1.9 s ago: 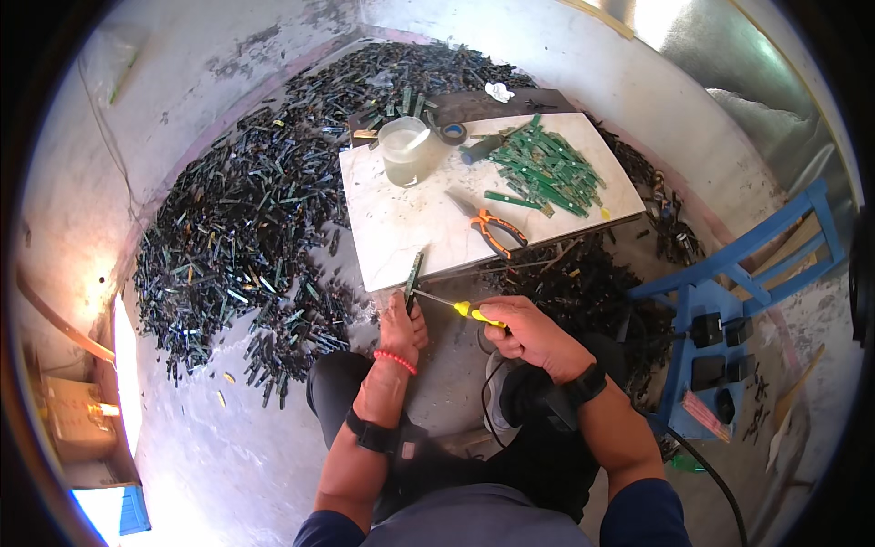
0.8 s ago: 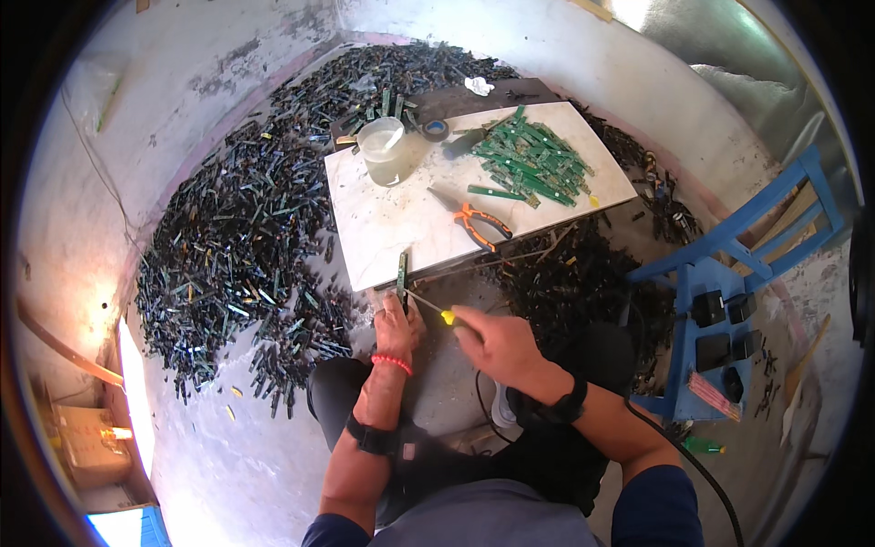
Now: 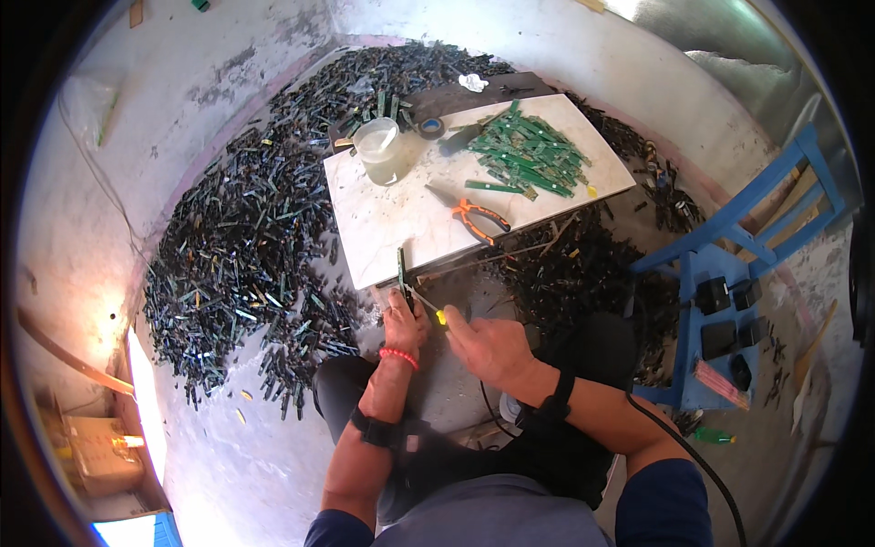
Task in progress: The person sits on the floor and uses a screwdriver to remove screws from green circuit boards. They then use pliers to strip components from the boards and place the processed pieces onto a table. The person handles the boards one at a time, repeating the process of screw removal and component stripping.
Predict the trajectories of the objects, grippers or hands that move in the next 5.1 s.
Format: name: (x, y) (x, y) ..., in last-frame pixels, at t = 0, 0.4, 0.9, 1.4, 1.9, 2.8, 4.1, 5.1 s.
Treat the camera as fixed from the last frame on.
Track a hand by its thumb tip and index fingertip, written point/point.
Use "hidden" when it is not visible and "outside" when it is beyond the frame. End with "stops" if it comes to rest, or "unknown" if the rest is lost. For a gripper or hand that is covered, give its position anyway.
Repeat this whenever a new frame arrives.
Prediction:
yellow-handled screwdriver: (442, 317) (462, 304) (450, 321) (455, 314) (451, 309) (487, 300) (485, 324) (518, 308)
green circuit board strip with black plastic backing: (402, 273) (411, 279) (408, 278) (409, 279) (418, 281) (443, 303) (442, 325) (447, 319)
left hand: (392, 287)/(410, 315) (395, 289)/(411, 323) (392, 291)/(410, 320) (396, 291)/(410, 323) (403, 290)/(418, 323) (413, 295)/(420, 334) (412, 305)/(424, 343) (420, 304)/(423, 345)
right hand: (456, 338)/(453, 312) (481, 303)/(467, 307) (460, 335)/(459, 316) (466, 314)/(455, 308) (462, 320)/(456, 301) (502, 293)/(503, 303) (496, 321)/(498, 328) (530, 303)/(533, 313)

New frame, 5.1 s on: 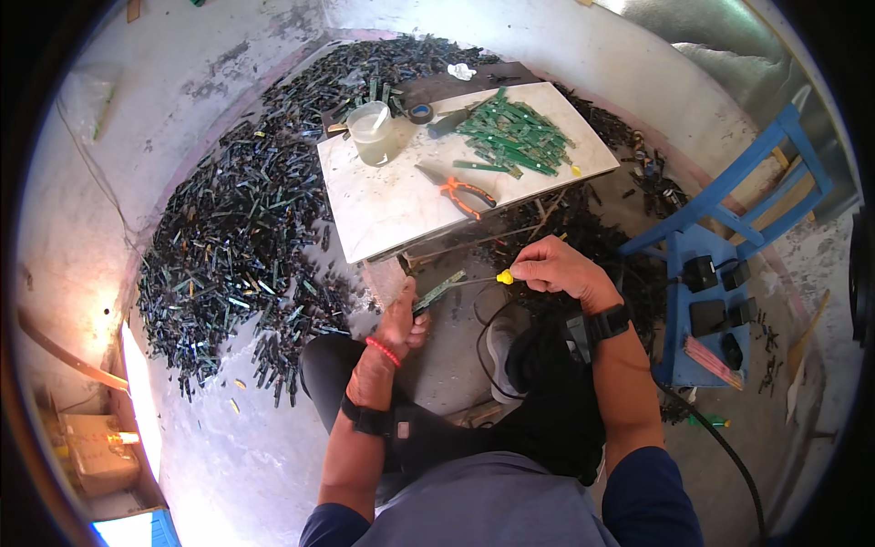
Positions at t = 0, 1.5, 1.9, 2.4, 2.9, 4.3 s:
yellow-handled screwdriver: (505, 278) (506, 282) (504, 287) (505, 287) (515, 281) (484, 293)
right hand: (516, 272)/(520, 283) (517, 277)/(522, 286) (516, 282)/(521, 290) (518, 282)/(522, 291) (527, 277)/(531, 284) (493, 289)/(498, 295)

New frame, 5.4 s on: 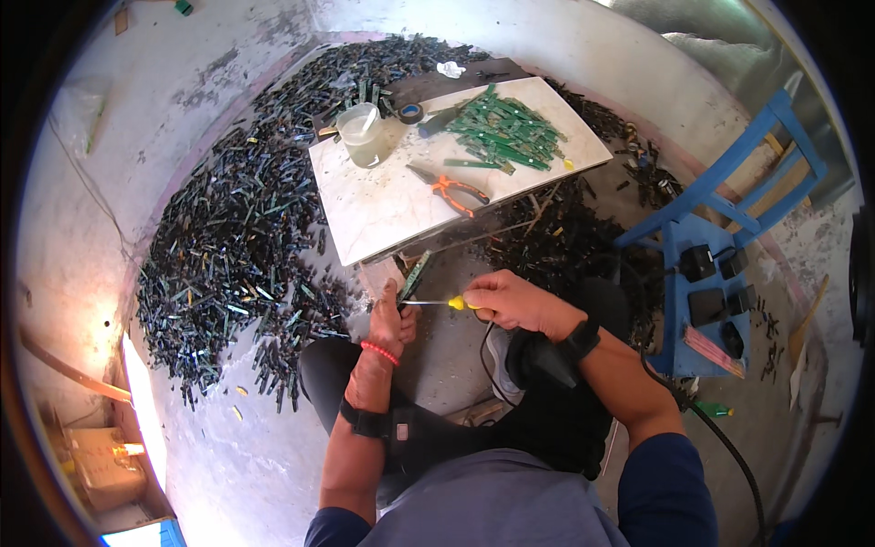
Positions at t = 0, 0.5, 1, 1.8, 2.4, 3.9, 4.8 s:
yellow-handled screwdriver: (457, 304) (456, 312) (446, 316) (446, 320) (448, 321) (449, 325) (499, 183)
green circuit board strip with black plastic backing: (413, 276) (411, 276) (401, 270) (407, 272) (407, 275) (411, 279) (384, 269)
left hand: (389, 277)/(400, 313) (388, 278)/(399, 312) (385, 276)/(396, 308) (385, 277)/(395, 310) (383, 277)/(394, 310) (408, 299)/(393, 288) (369, 277)/(382, 310)
right hand: (471, 297)/(472, 309) (471, 311)/(469, 324) (458, 322)/(454, 315) (459, 322)/(453, 338) (458, 327)/(457, 344) (459, 329)/(460, 338) (507, 196)/(501, 191)

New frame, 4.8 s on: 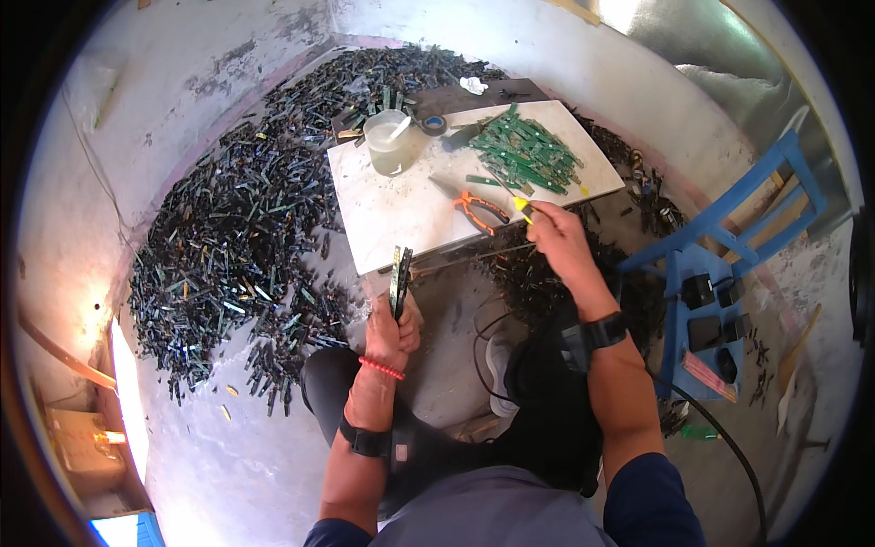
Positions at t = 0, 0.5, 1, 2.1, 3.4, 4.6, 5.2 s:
yellow-handled screwdriver: (521, 204) (437, 204) (429, 205) stops
green circuit board strip with black plastic backing: (399, 280) (398, 284) (416, 277) (446, 325) (445, 310) (458, 302) (452, 308)
left hand: (383, 287)/(395, 322) (384, 291)/(397, 324) (397, 289)/(415, 312) (423, 295)/(435, 329) (445, 313)/(442, 340) (448, 306)/(447, 344) (446, 316)/(445, 347)
right hand: (530, 218)/(522, 212) (445, 219)/(453, 212) (405, 295)/(433, 304) (470, 332)/(472, 322) (468, 302)/(460, 289) (477, 298)/(466, 286) (472, 303)/(465, 284)

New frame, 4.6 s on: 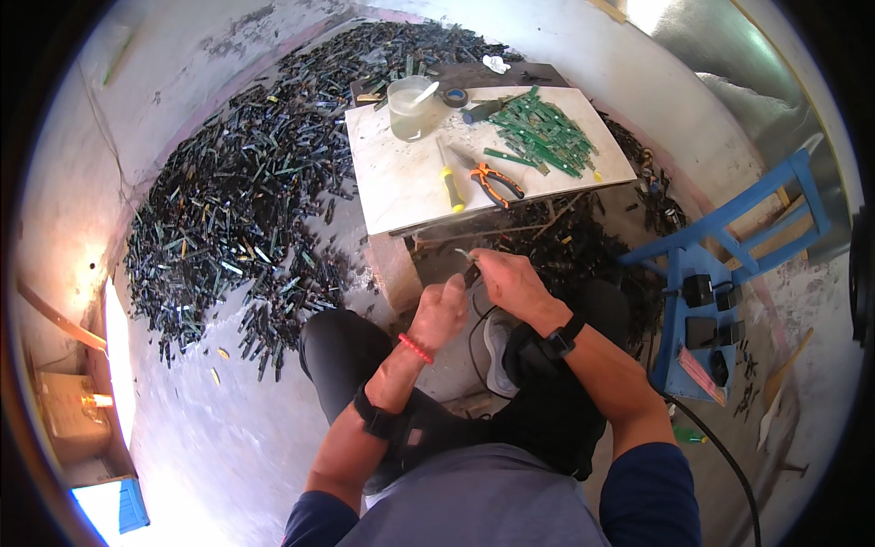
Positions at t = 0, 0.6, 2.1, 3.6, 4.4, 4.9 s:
yellow-handled screwdriver: (447, 172) (447, 172) (446, 173) (484, 285) (469, 273) (479, 249)
green circuit board strip with black plastic backing: (469, 271) (462, 277) (423, 264) (422, 260) (423, 258) (428, 236)
left hand: (458, 273)/(454, 312) (455, 284)/(451, 316) (418, 263)/(431, 294) (413, 256)/(428, 284) (418, 259)/(436, 279) (442, 266)/(436, 266)
right hand: (487, 269)/(477, 256) (482, 273)/(477, 254) (447, 192)/(463, 183) (497, 290)/(490, 295) (483, 275)/(467, 286) (489, 257)/(472, 267)

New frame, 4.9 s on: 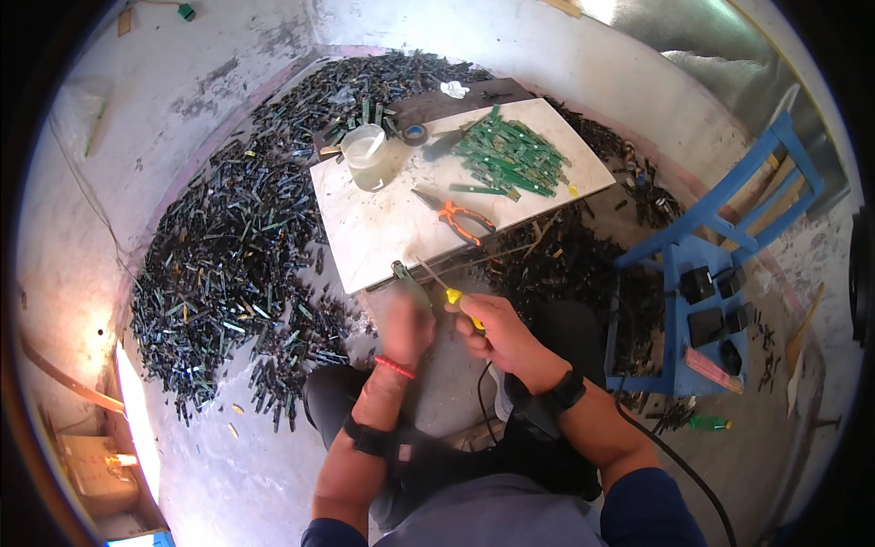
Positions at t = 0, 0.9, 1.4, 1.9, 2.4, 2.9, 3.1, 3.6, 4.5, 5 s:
yellow-handled screwdriver: (453, 295) (433, 292) (425, 295) (428, 295) (430, 295) (434, 289) (434, 289) (437, 289) (432, 288) (416, 288)
left hand: (427, 309)/(420, 311) (422, 289)/(418, 294) (423, 293)/(422, 295) (429, 302)/(423, 301) (404, 279)/(425, 299) (415, 275)/(431, 294) (412, 273)/(427, 293) (419, 277)/(431, 292) (406, 273)/(423, 299) (398, 281)/(419, 296)
right hand: (466, 301)/(451, 312) (446, 295)/(435, 308) (436, 298)/(433, 308) (438, 298)/(433, 298) (437, 300)/(440, 292) (448, 291)/(439, 303) (450, 289)/(439, 299) (442, 298)/(440, 288) (438, 292)/(435, 295) (429, 288)/(422, 293)

